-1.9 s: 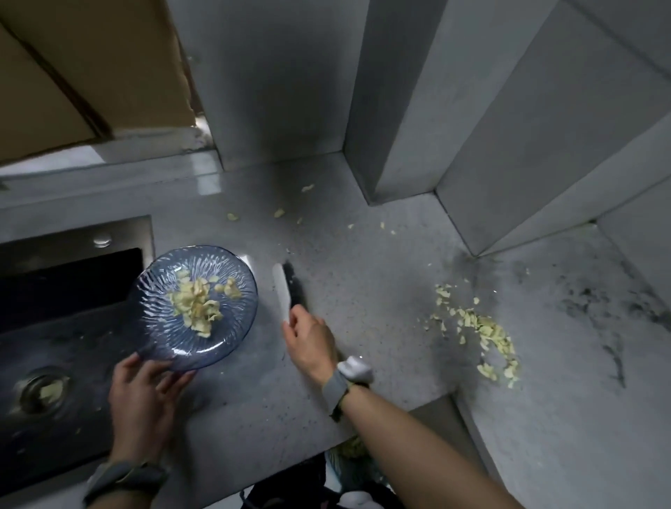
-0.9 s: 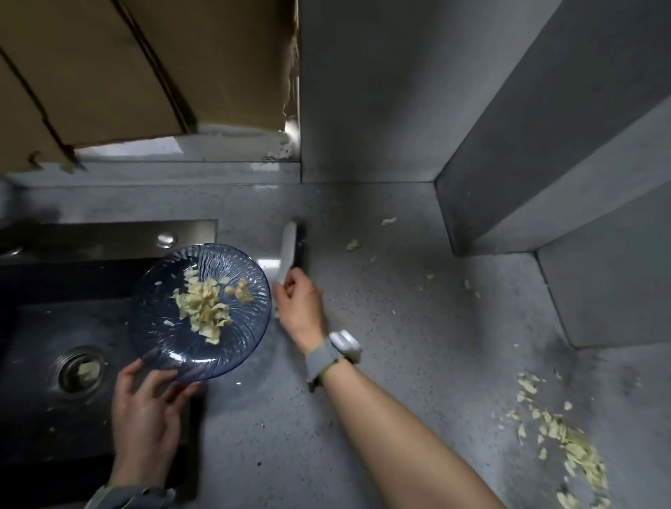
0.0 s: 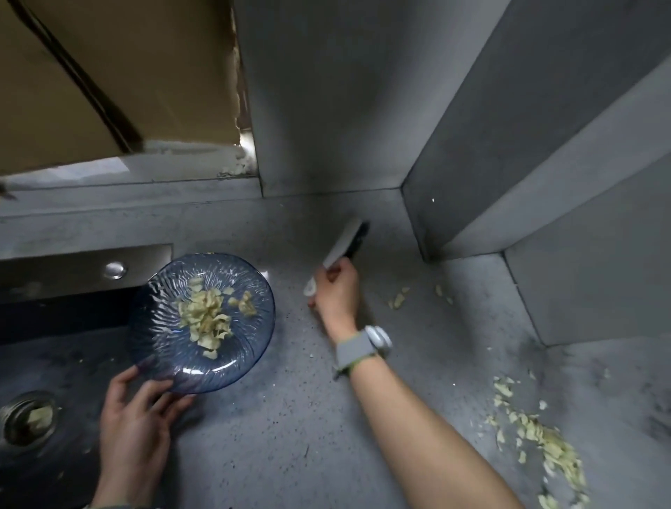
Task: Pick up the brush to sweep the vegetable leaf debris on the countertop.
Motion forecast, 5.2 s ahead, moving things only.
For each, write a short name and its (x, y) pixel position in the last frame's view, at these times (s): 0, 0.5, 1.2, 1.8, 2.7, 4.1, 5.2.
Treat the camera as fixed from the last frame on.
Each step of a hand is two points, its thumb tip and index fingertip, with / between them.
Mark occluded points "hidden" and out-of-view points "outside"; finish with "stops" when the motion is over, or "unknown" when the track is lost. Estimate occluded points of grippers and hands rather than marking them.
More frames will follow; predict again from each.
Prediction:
white hand brush with dark bristles: (343, 251) (378, 281) (413, 286) (415, 325) (416, 376) (346, 461) (570, 457)
blue glass plate: (202, 322) (236, 322) (298, 331) (294, 333) (277, 341) (192, 399) (394, 438)
left hand: (171, 388)/(154, 363) (200, 381)/(192, 358) (254, 381)/(254, 355) (247, 385)/(250, 369) (229, 403)/(226, 374) (148, 482)/(140, 456) (346, 491)/(344, 461)
right hand: (321, 268)/(323, 274) (357, 289)/(352, 297) (392, 297)/(387, 301) (388, 338)/(389, 344) (393, 394)/(392, 402) (335, 498)/outside (568, 496)/outside

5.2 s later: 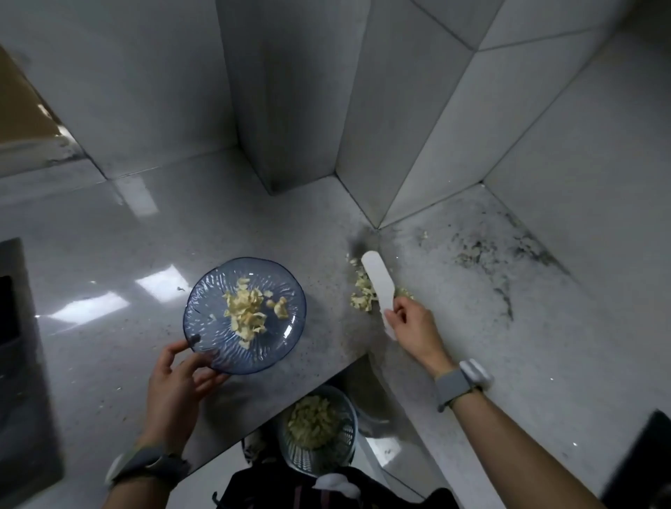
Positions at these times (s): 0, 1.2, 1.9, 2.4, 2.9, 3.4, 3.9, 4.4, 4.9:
white hand brush with dark bristles: (382, 285) (394, 264) (374, 288) (387, 277) (345, 243) (373, 291) (395, 285) (412, 280) (427, 304)
blue glass plate: (245, 315) (296, 304) (298, 306) (295, 300) (282, 333) (337, 417) (358, 461) (355, 423) (352, 425)
pile of vegetable leaf scraps: (367, 291) (367, 291) (390, 308) (385, 309) (385, 315) stops
left hand: (212, 362)/(203, 341) (262, 339)/(262, 325) (262, 342)/(261, 322) (261, 340)/(259, 321) (250, 383)/(246, 359) (274, 442)/(287, 411) (302, 469)/(316, 441) (317, 439)/(315, 418) (311, 439)/(309, 417)
right hand: (389, 313)/(397, 320) (426, 274)/(412, 261) (399, 282)/(389, 274) (419, 284)/(404, 273) (378, 252)/(362, 242) (408, 280)/(391, 275) (428, 285)/(416, 280) (445, 292)/(436, 288) (454, 324)/(448, 323)

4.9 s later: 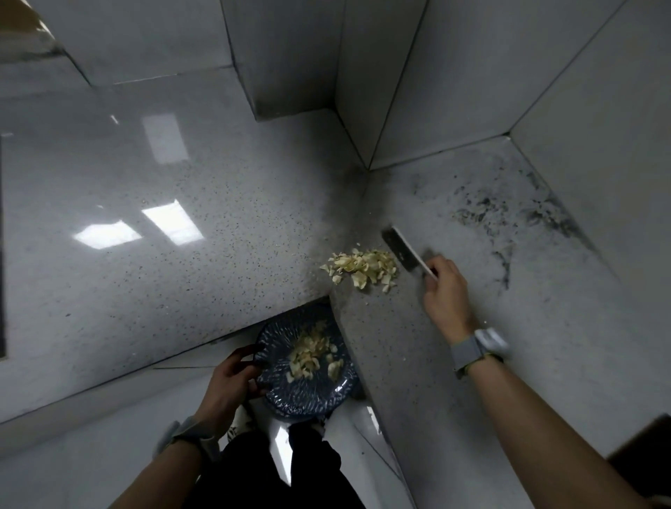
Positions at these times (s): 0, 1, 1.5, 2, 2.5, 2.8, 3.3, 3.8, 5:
white hand brush with dark bristles: (407, 252) (370, 325) (397, 261) (340, 288) (400, 261) (368, 318) (418, 283) (325, 321) (422, 287)
pile of vegetable leaf scraps: (362, 268) (342, 281) (344, 269) (323, 309) (319, 350) (319, 351) (322, 366) (310, 356) (315, 360)
left hand: (258, 370)/(262, 350) (262, 350)/(269, 342) (262, 349)/(267, 339) (263, 345)/(269, 335) (263, 344)/(271, 333) (266, 343)/(272, 332) (275, 347)/(283, 348) (258, 346)/(263, 337) (263, 345)/(271, 339)
right hand: (433, 278)/(428, 276) (395, 353)/(387, 350) (414, 294)/(411, 285) (369, 296)/(364, 294) (426, 286)/(419, 282) (397, 338)/(388, 333) (436, 317)/(432, 310) (361, 336)/(350, 336) (440, 323)/(435, 314)

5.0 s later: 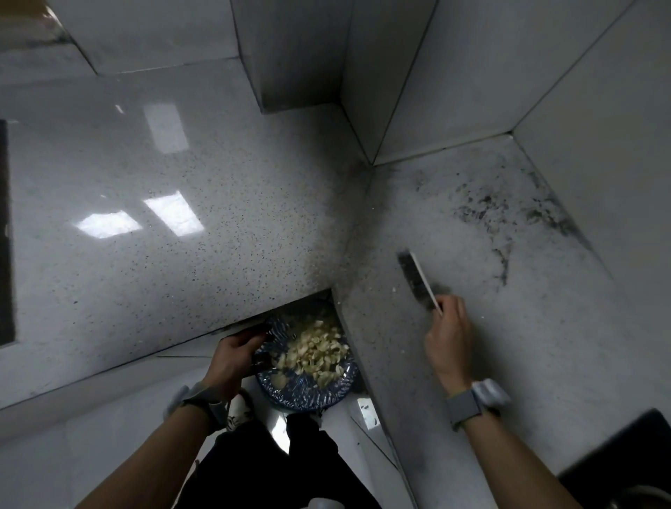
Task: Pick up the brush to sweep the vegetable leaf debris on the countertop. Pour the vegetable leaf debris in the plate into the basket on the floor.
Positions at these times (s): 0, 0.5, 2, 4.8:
white hand brush with dark bristles: (420, 281) (364, 307) (333, 417) (317, 380)
blue glass plate: (306, 359) (301, 363) (248, 428) (288, 390)
pile of vegetable leaf scraps: (315, 352) (309, 352) (271, 405) (296, 363)
left hand: (265, 336)/(272, 330) (261, 333)/(269, 330) (217, 390)/(227, 382) (261, 379)/(255, 385)
right hand: (437, 316)/(432, 308) (386, 331)/(380, 328) (334, 454)/(334, 463) (319, 398)/(322, 398)

